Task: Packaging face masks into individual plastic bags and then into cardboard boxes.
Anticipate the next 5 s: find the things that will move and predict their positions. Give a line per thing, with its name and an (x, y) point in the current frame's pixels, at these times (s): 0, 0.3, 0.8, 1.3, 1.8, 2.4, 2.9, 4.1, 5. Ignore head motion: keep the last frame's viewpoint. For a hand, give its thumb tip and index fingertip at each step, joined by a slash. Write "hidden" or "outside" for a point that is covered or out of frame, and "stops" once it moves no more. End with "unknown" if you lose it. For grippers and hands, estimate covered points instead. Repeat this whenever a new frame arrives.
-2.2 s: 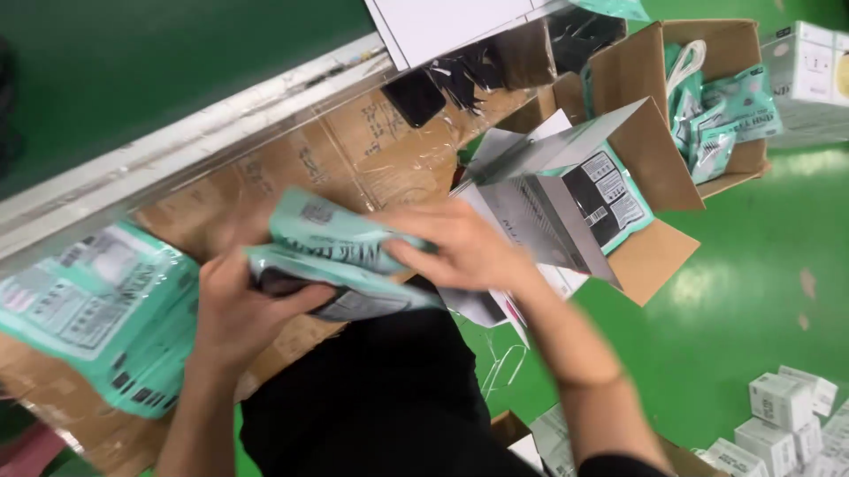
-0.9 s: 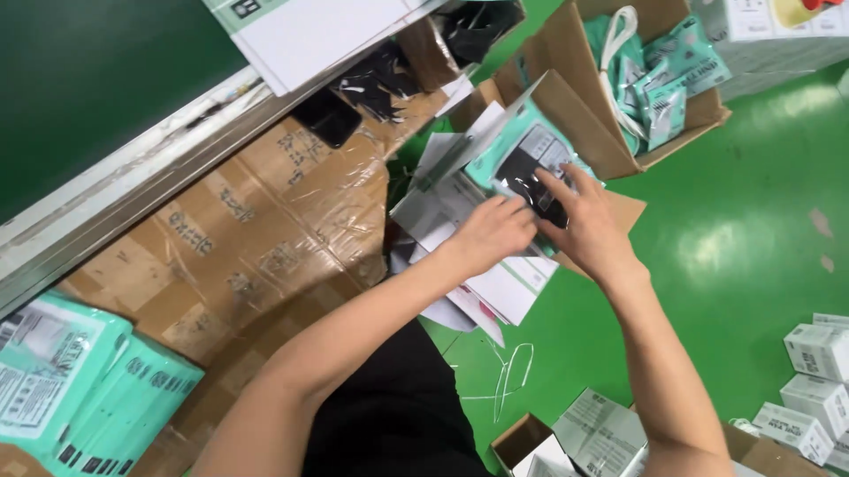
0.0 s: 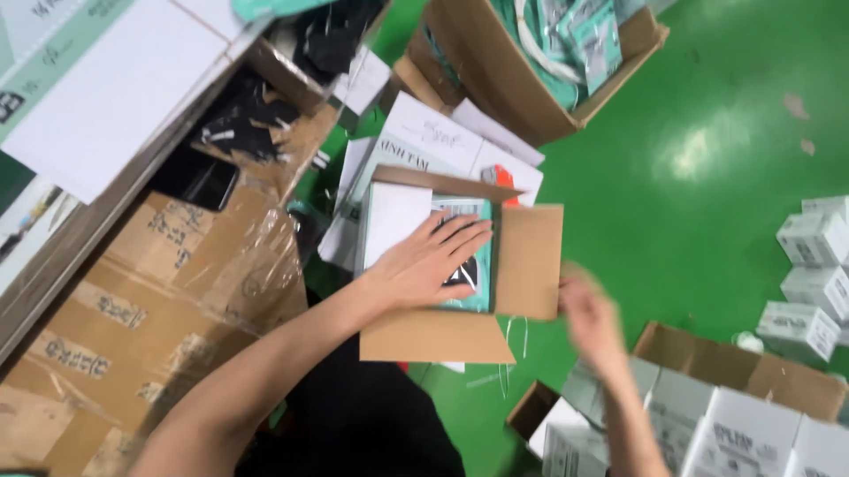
white and green cardboard box: (444, 258) (434, 261) (408, 261) (331, 264) (344, 269) (411, 267) (412, 264) (382, 255) (415, 238)
small black fabric scrap: hidden hidden hidden hidden (231, 113) (409, 254) stops
orange tape dispenser: (500, 182) (500, 182) (500, 182) (500, 182) (500, 182) (487, 194) (549, 184) (442, 253) (542, 282)
left hand: (466, 296)/(481, 242) (461, 304)/(484, 246) (369, 322)/(303, 239) (360, 269)/(339, 228) (364, 261)/(347, 225) (375, 263)/(367, 229) (372, 257)/(371, 230) (326, 252)/(293, 229) (486, 325)/(479, 256)
right hand: (563, 294)/(553, 281) (518, 203)/(509, 190) (447, 228)/(449, 196) (234, 116)/(234, 103) (216, 113)/(214, 101) (461, 222)/(461, 199) (550, 207)/(534, 202) (459, 250)/(462, 253) (544, 278)/(566, 277)

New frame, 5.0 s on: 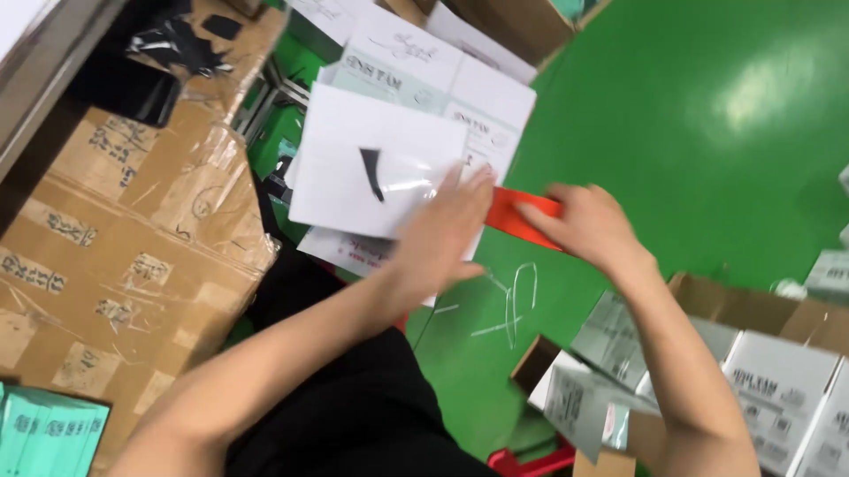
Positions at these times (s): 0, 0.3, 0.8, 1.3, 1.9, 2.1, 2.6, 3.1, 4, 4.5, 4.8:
white and green cardboard box: (379, 166) (378, 173) outside hidden hidden hidden hidden outside stops
small black fabric scrap: (371, 170) (371, 170) outside hidden hidden hidden hidden hidden hidden hidden hidden
orange tape dispenser: (520, 216) (499, 168) (505, 146) (497, 158) (506, 132) (478, 135) hidden hidden (567, 61) (481, 138) (393, 144)
white and green cardboard box: (424, 80) (424, 80) (424, 80) (448, 150) (337, 36) (388, 112) (469, 109) (410, 144) (399, 131) (376, 157) (381, 166)
left hand: (457, 260)/(449, 185) (472, 252)/(480, 235) outside (390, 115)/(372, 91) (325, 150)/(321, 141) (369, 246)/(342, 199) (434, 297)/(408, 210) (366, 230)/(365, 191) (334, 159)/(320, 101) (397, 113)/(406, 131) (271, 130)/(278, 150)
right hand: (521, 211)/(549, 213) (474, 190)/(502, 188) (541, 42)/outside (477, 178)/(514, 165) (490, 165)/(520, 147) (503, 98)/(533, 67) (536, 39)/outside (456, 121)/(495, 79) (613, 64)/(564, 61) (527, 122)/(520, 128) (430, 118)/(443, 126)

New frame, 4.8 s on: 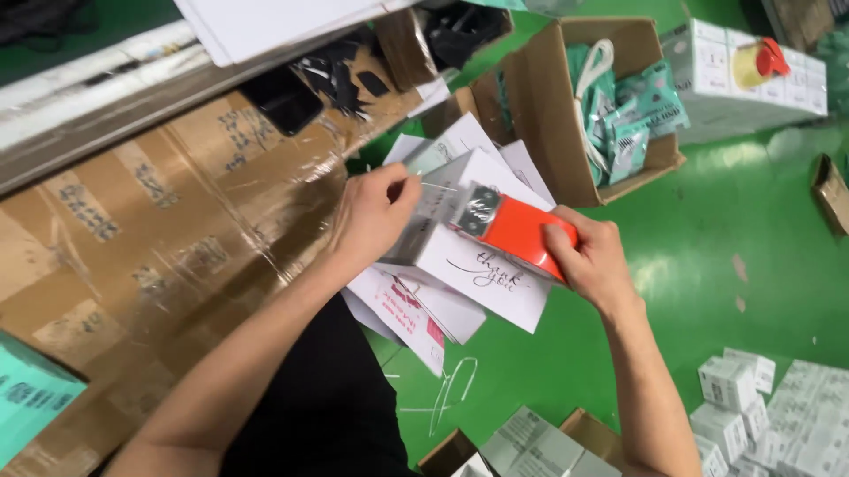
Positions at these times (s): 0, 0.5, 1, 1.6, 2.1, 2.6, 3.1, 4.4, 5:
orange tape dispenser: (515, 231) (506, 210) (636, 318) (592, 314) (565, 271) stops
white and green cardboard box: (471, 238) (468, 237) (516, 230) (518, 227) (511, 220) (519, 198) (521, 212) (522, 232) (522, 232)
stack of black face masks: hidden hidden hidden hidden hidden hidden outside outside (57, 434)
flattened white and green cartons: (279, 20) (279, 20) (279, 20) (279, 20) (279, 20) (279, 20) (279, 20) (279, 20) outside
left hand: (423, 178)/(412, 193) (383, 209)/(382, 155) (472, 244)/(500, 150) (572, 298)/(555, 277) (507, 149)/(493, 117) (415, 187)/(421, 191) (383, 236)/(414, 220) outside (117, 416)/(93, 398)
right hand: (554, 225)/(552, 233) (534, 198)/(533, 204) (670, 313)/(662, 312) (608, 309)/(620, 320) (568, 252)/(565, 245) (516, 302)/(518, 300) (546, 271)/(556, 265) (254, 78)/(235, 3) (272, 23)/outside

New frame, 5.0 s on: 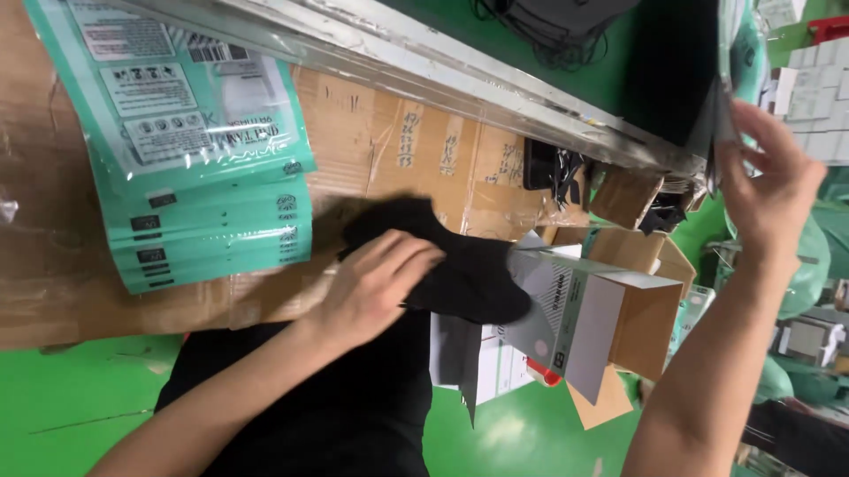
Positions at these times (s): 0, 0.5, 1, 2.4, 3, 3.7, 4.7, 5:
stack of black face masks: (435, 262) (641, 136) (644, 173) (462, 312) (499, 245) (490, 239) (468, 194) (342, 218)
flattened white and green cartons: (723, 80) outside (806, 27) (800, 115) stops
teal plastic mask bag: (179, 93) (179, 93) (179, 93) (179, 93) (179, 93) (179, 93) (179, 93) (223, 108)
left hand: (428, 270)/(441, 250) (695, 91)/(720, 60) (590, 183)/(617, 153) (417, 324)/(432, 299) (460, 268)/(481, 209) (461, 280)/(467, 186) (282, 190)/(287, 172) (277, 184)/(283, 171)
right hand: (731, 140)/(743, 101) (799, 124)/(828, 68) (730, 143)/(758, 99) (469, 230)/(466, 205) (473, 260)/(517, 213) (457, 263)/(532, 200) (485, 203)/(494, 182) (372, 197)/(358, 178)

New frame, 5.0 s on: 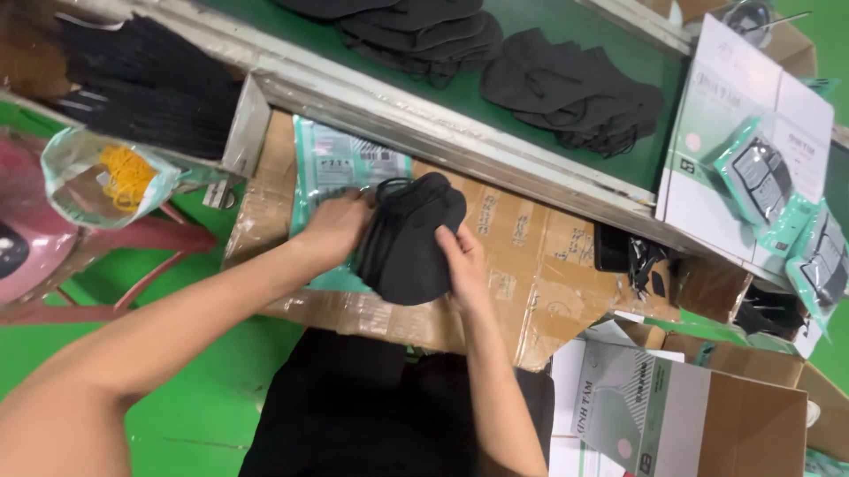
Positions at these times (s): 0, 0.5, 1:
stack of black face masks: (414, 241) (429, 256) (470, 286)
teal plastic mask bag: (348, 172) (377, 185) (503, 213)
left hand: (371, 221)/(377, 215) (406, 224)/(405, 216) (453, 255)/(451, 230)
right hand: (438, 231)/(430, 220) (439, 242)/(440, 229) (491, 269)/(505, 255)

